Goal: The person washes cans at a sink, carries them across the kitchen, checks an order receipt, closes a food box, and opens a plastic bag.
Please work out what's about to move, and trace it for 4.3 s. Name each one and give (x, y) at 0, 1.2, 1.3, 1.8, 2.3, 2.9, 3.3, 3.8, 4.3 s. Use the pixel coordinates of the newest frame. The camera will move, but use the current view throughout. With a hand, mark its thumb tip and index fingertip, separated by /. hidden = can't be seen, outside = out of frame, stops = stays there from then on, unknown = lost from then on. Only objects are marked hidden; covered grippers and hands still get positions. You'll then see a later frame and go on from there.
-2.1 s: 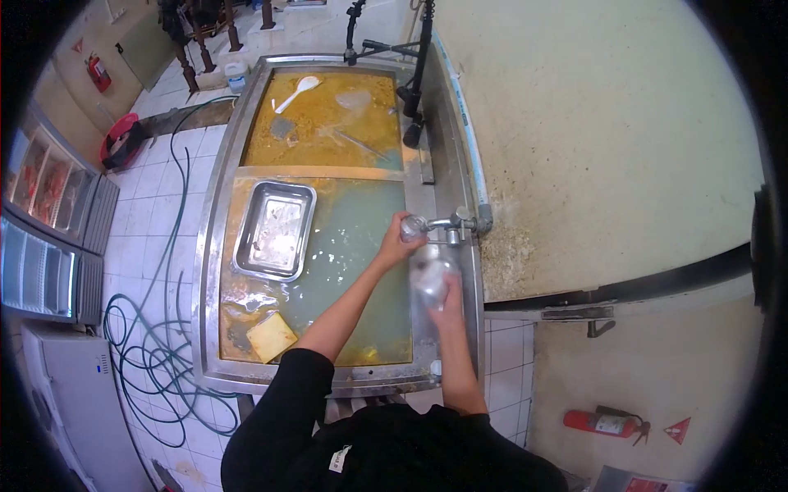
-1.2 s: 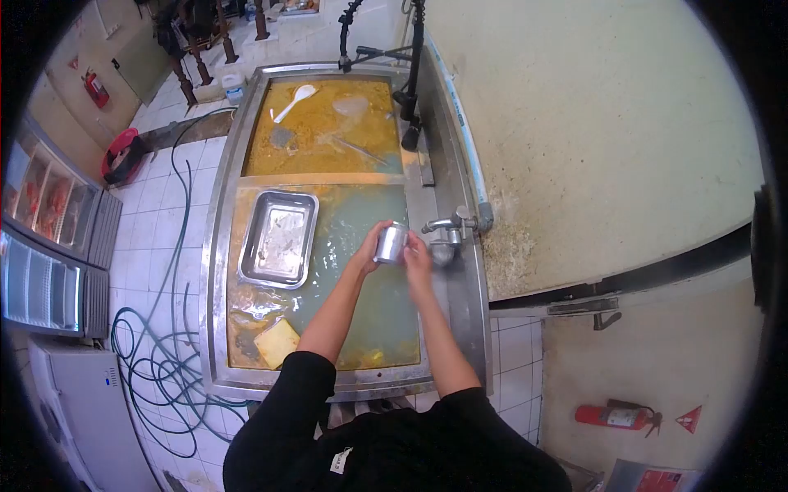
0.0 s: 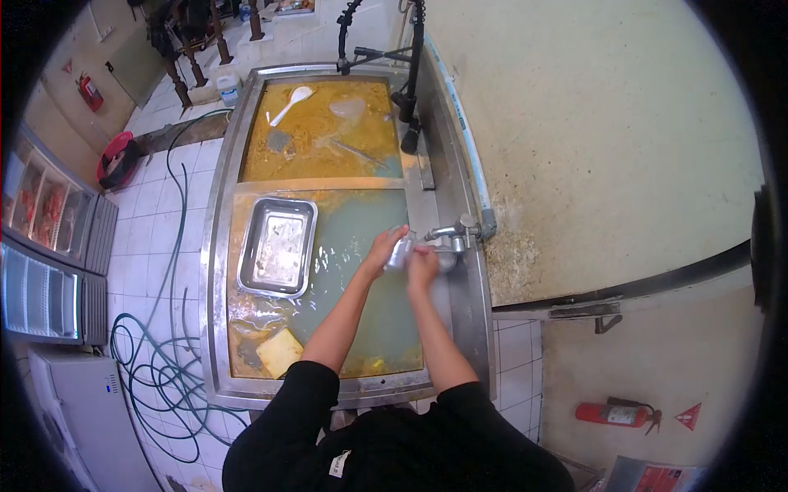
silver metal can with white label: (400, 252) (407, 253) (404, 247) (350, 240) (402, 245) (403, 243) (410, 247) (413, 242) (413, 251)
silver metal can: (447, 260) (442, 261) (439, 253) (402, 252) (441, 288) (446, 326) (448, 326) (441, 329) hidden
left hand: (405, 226)/(407, 235) (403, 227)/(413, 235) (396, 227)/(407, 233) (345, 224)/(354, 225) (395, 223)/(400, 228) (402, 224)/(404, 229) (419, 238)/(420, 237) (399, 228)/(417, 227) (405, 233)/(421, 237)
right hand: (414, 251)/(415, 249) (433, 270)/(450, 263) (428, 264)/(446, 256) (419, 238)/(415, 237) (432, 285)/(454, 279) (436, 331)/(465, 317) (443, 327)/(470, 314) (441, 328)/(462, 314) unknown

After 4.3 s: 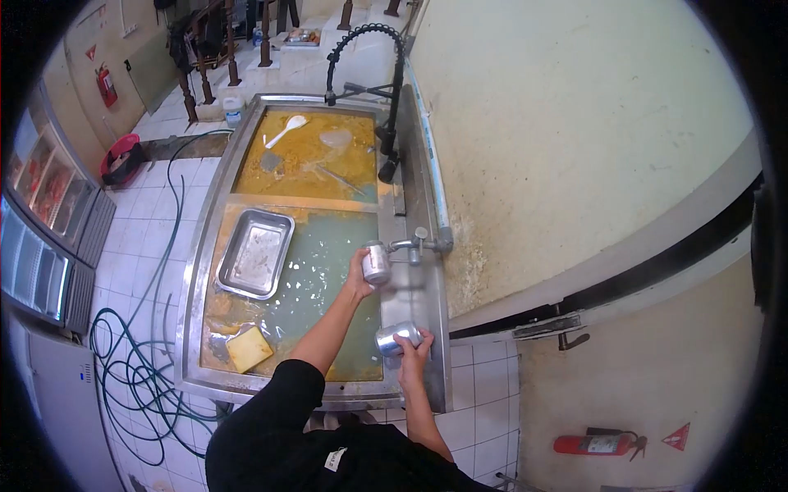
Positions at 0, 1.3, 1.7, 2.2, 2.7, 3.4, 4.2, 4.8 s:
silver metal can with white label: (376, 262) (362, 253) (349, 255) (291, 278) (327, 278) (298, 287) (301, 289) (334, 278)
silver metal can: hidden (384, 316) (395, 288) (364, 263) (389, 260) (367, 267) (377, 267) (380, 266)
left hand: (369, 245)/(384, 251) (363, 236)/(366, 237) (345, 234)/(349, 235) (273, 258)/(291, 259) (314, 258)/(329, 261) (286, 263)/(298, 267) (293, 267)/(304, 270) (327, 257)/(338, 261)

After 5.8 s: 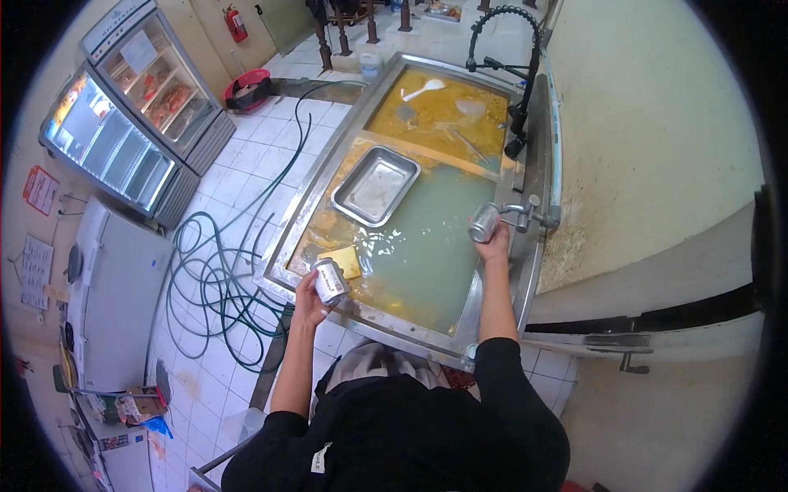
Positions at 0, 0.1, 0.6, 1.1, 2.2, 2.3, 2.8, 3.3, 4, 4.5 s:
silver metal can with white label: (330, 282) (336, 279) (463, 234) (489, 211) (221, 327) (213, 351) (121, 402) (117, 422) (141, 487) outside
silver metal can: (484, 223) (486, 222) (494, 249) (489, 274) (498, 194) (466, 213) (197, 236) (120, 302) (99, 416) (111, 427)
left hand: (316, 270)/(332, 263) (322, 266)/(338, 259) (469, 224)/(470, 229) (488, 193)/(497, 203) (216, 332)/(215, 308) (202, 349)/(210, 343) (124, 398)/(113, 398) (113, 417)/(112, 417) (138, 488)/(144, 490) outside
right hand: (498, 217)/(494, 210) (500, 213)/(493, 208) (508, 232)/(501, 231) (492, 262)/(501, 265) (513, 178)/(496, 172) (478, 197)/(460, 191) (185, 224)/(193, 219) (114, 307)/(114, 286) (100, 422)/(94, 411) (111, 430)/(104, 421)

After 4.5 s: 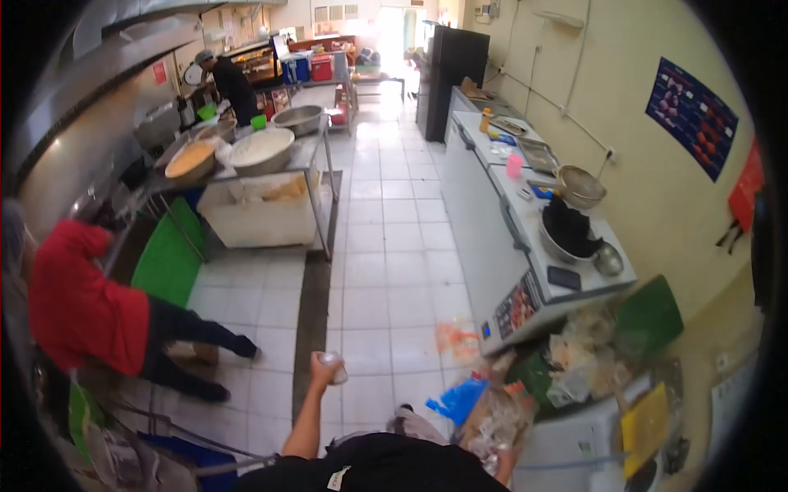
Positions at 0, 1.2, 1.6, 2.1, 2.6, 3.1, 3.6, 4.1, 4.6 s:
silver metal can with white label: (332, 368) (369, 161) (365, 126) (379, 97) (371, 89) (384, 73) (382, 63) (383, 68) hidden
silver metal can: (491, 461) (455, 166) (432, 111) (418, 92) (409, 80) (407, 77) (389, 63) (387, 67) hidden
left hand: (340, 363)/(323, 352) (377, 159)/(367, 160) (371, 126)/(361, 125) (382, 98)/(377, 96) (375, 88)/(365, 89) (385, 71)/(380, 74) (382, 61)/(380, 64) (386, 66)/(382, 68) (379, 63)/(379, 64)
right hand: (493, 447)/(522, 439) (448, 161)/(459, 164) (428, 111)/(435, 108) (427, 109)/(434, 108) (405, 80)/(411, 79) (403, 75)/(411, 77) (388, 60)/(390, 64) (385, 66)/(389, 67) (386, 67)/(388, 66)

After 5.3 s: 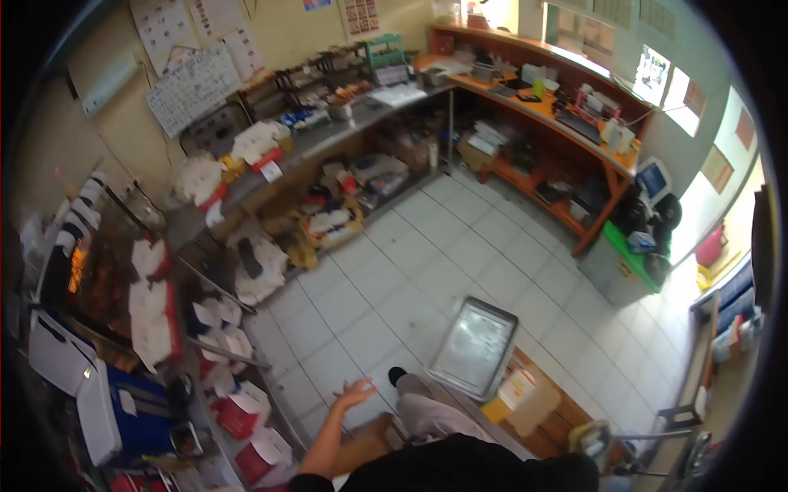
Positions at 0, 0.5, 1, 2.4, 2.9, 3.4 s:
left hand: (378, 388)/(371, 379) (309, 352)/(313, 352) (301, 278)/(307, 283) (261, 161)/(255, 159) stops
right hand: (492, 426)/(501, 404) (394, 304)/(403, 285) (378, 233)/(386, 223) (269, 151)/(267, 149) stops

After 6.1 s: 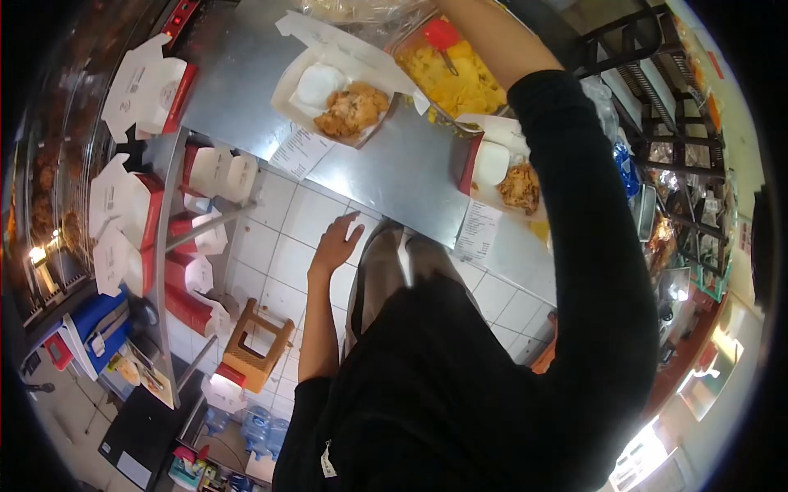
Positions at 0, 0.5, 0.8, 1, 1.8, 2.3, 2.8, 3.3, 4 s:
lidded plastic cup of yellow drink: (557, 230) (557, 230) (557, 230) (557, 230) (557, 230) (593, 251) (600, 262) stops

